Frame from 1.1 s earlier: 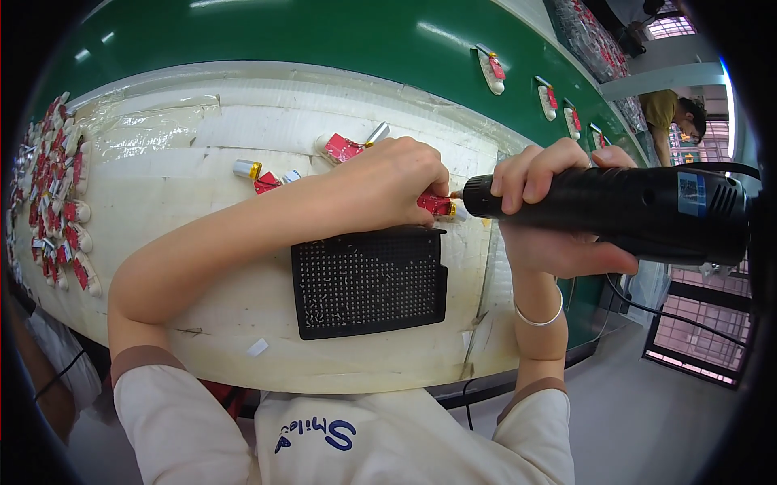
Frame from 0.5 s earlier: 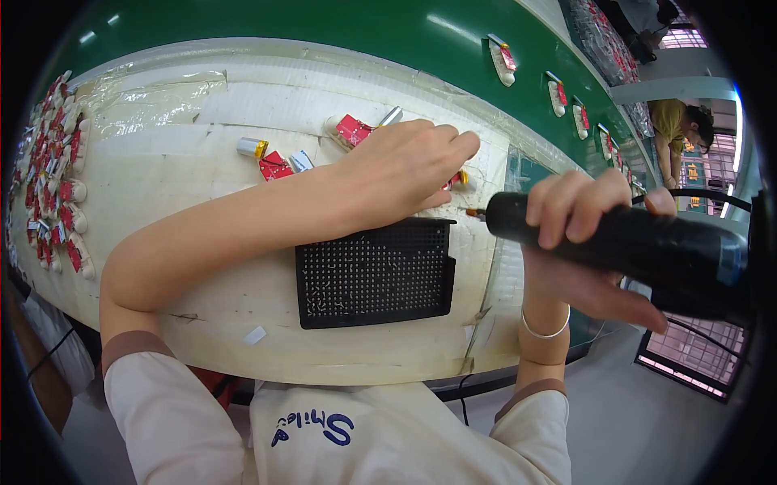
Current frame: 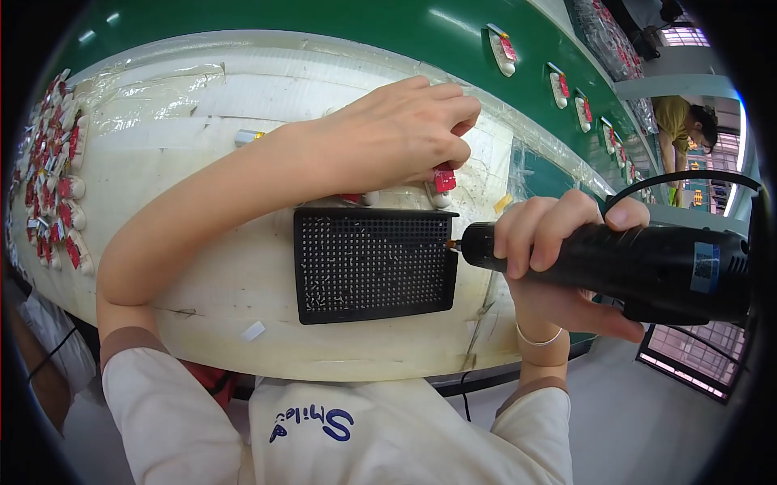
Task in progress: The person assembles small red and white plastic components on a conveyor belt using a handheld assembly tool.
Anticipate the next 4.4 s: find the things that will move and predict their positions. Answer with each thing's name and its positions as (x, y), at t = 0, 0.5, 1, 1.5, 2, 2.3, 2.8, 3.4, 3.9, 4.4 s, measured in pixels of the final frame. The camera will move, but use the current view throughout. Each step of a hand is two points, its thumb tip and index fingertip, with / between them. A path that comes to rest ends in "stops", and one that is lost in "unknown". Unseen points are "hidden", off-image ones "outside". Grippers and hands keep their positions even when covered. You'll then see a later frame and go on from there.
black electric screwdriver: (607, 261) (623, 229) (617, 201) (603, 285) (602, 280) (628, 259) (626, 215) (622, 254) (594, 282) (614, 241)
red and white component with battery: (442, 183) (442, 187) (440, 187) (387, 153) (387, 153) hidden hidden hidden hidden hidden
red and white component with battery: (504, 52) (504, 52) (504, 52) (504, 52) (504, 59) (461, 184) (455, 190) stops
left hand: (437, 171)/(446, 157) (430, 186)/(429, 167) (427, 184)/(428, 167) (407, 119)/(433, 92) (475, 57)/(483, 43) (440, 174)/(437, 158) (427, 186)/(432, 170) (426, 187)/(437, 168) (430, 191)/(454, 182) (435, 198)/(447, 188)
right hand: (635, 365)/(625, 208) (643, 353)/(664, 178) (643, 310)/(627, 134) (631, 396)/(649, 240) (623, 400)/(628, 239) (652, 387)/(691, 227) (647, 317)/(646, 158) (644, 372)/(668, 210) (618, 392)/(620, 239) (632, 365)/(655, 194)

